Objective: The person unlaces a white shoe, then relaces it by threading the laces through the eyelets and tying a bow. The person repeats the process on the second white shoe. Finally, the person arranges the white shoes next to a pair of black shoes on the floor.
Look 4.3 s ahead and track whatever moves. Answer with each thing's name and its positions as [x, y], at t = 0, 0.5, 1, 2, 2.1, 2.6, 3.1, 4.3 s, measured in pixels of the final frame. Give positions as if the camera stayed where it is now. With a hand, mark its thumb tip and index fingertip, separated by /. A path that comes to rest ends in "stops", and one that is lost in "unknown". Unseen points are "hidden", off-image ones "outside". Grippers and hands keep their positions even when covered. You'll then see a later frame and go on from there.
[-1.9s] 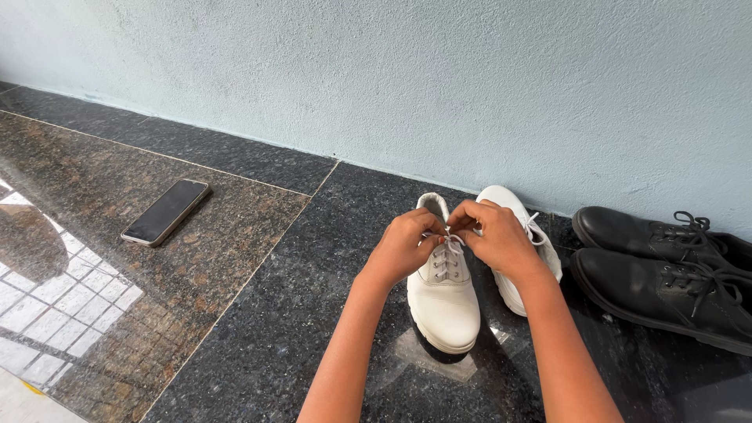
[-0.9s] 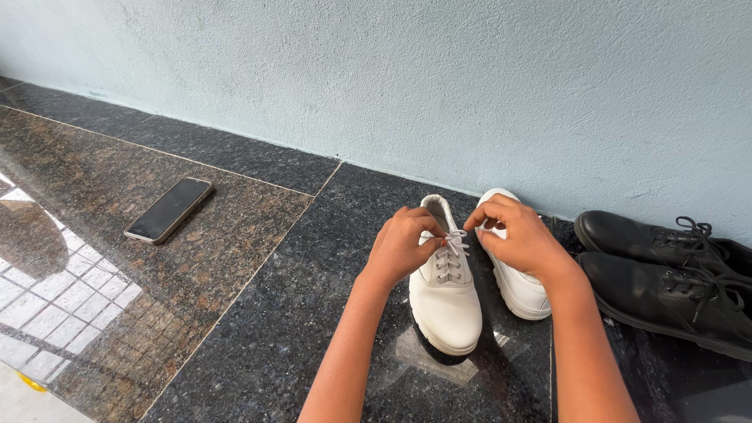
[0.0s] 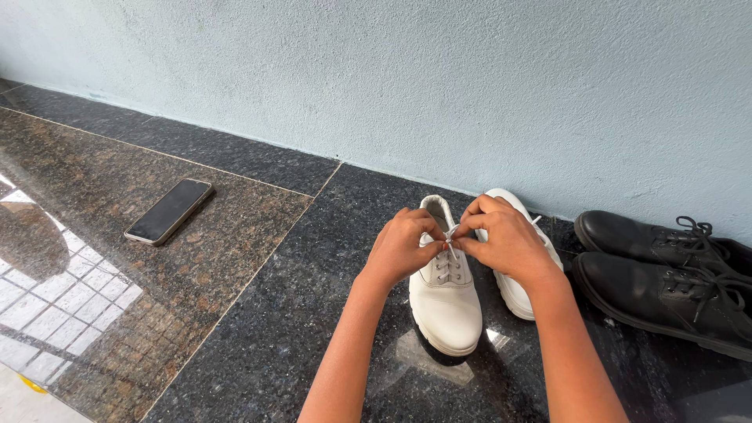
white lace-up shoe: [444, 280] [445, 281] [445, 280] [446, 281] [446, 281] [442, 280] [440, 281] [418, 231]
white lace-up shoe: [524, 251] [524, 251] [524, 251] [524, 251] [524, 251] [524, 251] [524, 251] [493, 237]
left hand: [445, 249]/[439, 243] [444, 252]/[433, 246] [440, 252]/[434, 245] [440, 257]/[433, 249] [442, 258]/[432, 250] [440, 253]/[431, 248] [437, 252]/[429, 245] [436, 265]/[413, 234]
right hand: [456, 248]/[456, 238] [465, 236]/[471, 237] [462, 260]/[470, 243] [459, 245]/[456, 235] [459, 242]/[457, 238] [448, 226]/[455, 230] [448, 226]/[453, 229] [471, 282]/[462, 238]

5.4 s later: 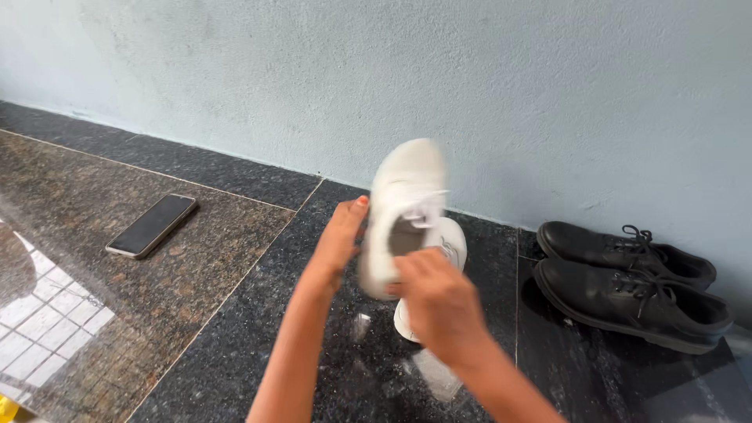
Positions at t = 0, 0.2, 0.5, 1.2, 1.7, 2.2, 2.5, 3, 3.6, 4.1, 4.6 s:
white lace-up shoe: [441, 261] [441, 261] [441, 261] [441, 261] [441, 261] [441, 261] [441, 261] [440, 242] [421, 282] [418, 285] [443, 265]
white lace-up shoe: [403, 215] [385, 244] [389, 261] [364, 245] [364, 245] [364, 245] [364, 245] [381, 239] [365, 271] [375, 257] [441, 224]
black lace-up shoe: [631, 304] [631, 304] [631, 304] [631, 304] [631, 304] [549, 286] [530, 263] [493, 257] [482, 296] [474, 317] [456, 323]
black lace-up shoe: [624, 254] [624, 254] [624, 254] [624, 254] [571, 251] [571, 256] [578, 280] [553, 280] [534, 333] [511, 366] [406, 354]
left hand: [362, 202]/[365, 205] [380, 239]/[376, 242] [380, 264]/[368, 240] [322, 220]/[302, 203] [605, 357]/[607, 330] [563, 333]/[507, 294] [505, 266]/[494, 241] [432, 289]/[414, 265] [579, 370]/[600, 334] [566, 390]/[598, 376] [371, 422]/[412, 411]
right hand: [401, 287]/[401, 271] [370, 298]/[363, 279] [426, 296]/[470, 261] [457, 268]/[468, 243] [640, 268]/[635, 254] [585, 289]/[584, 291] [535, 288]/[536, 295] [465, 291]/[475, 270] [370, 228]/[360, 216] [376, 231]/[379, 228] [473, 246]/[476, 238]

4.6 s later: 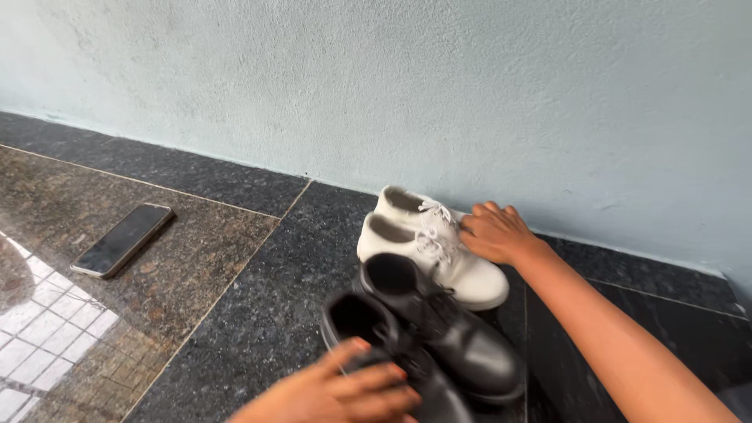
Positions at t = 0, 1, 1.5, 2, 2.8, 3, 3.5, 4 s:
white lace-up shoe: [432, 263] [468, 273] [556, 277] [584, 279] [591, 277] [591, 277] [589, 274] [585, 268]
white lace-up shoe: [430, 220] [525, 264] [623, 285] [657, 292] [663, 296] [663, 296] [653, 289] [655, 280]
black lace-up shoe: [444, 327] [410, 300] [495, 284] [522, 273] [513, 260] stops
black lace-up shoe: [394, 358] [350, 268] [443, 243] [458, 243] [455, 241] [456, 239] [450, 243] [450, 243]
left hand: outside/[399, 418] [381, 366]/[384, 291] [460, 339]/[465, 273] [526, 355]/[516, 285] [467, 308]/[473, 267] [467, 307]/[473, 266] [602, 365]/[607, 294] [599, 350]/[590, 289]
right hand: [465, 241]/[469, 232] [509, 322]/[531, 302] [592, 335]/[623, 325] [569, 342]/[593, 293] [489, 314]/[519, 266] [489, 315]/[517, 266] [626, 299]/[669, 269] [631, 291]/[663, 265]

